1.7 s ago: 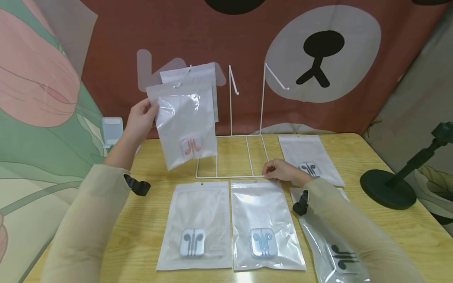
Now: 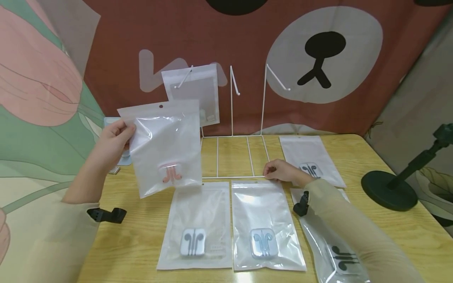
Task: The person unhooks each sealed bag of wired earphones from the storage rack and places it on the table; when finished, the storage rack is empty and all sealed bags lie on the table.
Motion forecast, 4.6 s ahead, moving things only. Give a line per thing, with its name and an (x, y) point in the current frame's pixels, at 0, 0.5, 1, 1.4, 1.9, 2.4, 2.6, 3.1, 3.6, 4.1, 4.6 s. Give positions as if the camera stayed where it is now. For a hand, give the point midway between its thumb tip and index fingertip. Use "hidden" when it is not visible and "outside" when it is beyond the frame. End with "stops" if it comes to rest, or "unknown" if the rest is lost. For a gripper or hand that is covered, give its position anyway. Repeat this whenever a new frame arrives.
sealed bag with pink earphones: (164, 147) (139, 170) (125, 192) (128, 204) (130, 220) (132, 226) (133, 227) (138, 227) stops
left hand: (139, 125) (117, 145) (108, 167) (113, 176) (119, 193) (117, 202) (117, 204) (123, 179) (145, 130) (157, 107) (168, 103)

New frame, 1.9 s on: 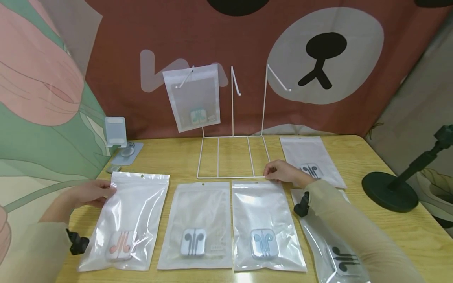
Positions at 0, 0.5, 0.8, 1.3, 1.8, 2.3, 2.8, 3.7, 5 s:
sealed bag with pink earphones: (131, 219) (133, 225) (134, 226) (140, 228) stops
sealed bag with mint green earphones: (194, 97) (194, 97) (194, 97) (194, 97) (194, 97) (194, 97) (194, 97) (196, 100) (192, 111)
left hand: (119, 193) (118, 201) (118, 203) (124, 179) (146, 130) (158, 107) (169, 103) (182, 108) (172, 112)

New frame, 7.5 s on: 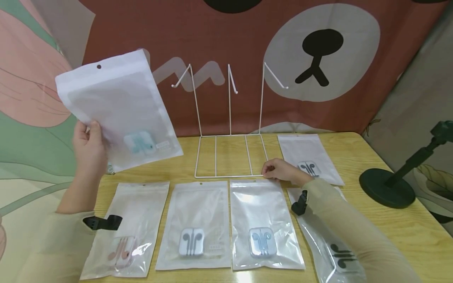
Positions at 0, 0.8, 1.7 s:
sealed bag with mint green earphones: (122, 112) (154, 141) (164, 156)
left hand: (99, 116) (132, 137) (145, 144)

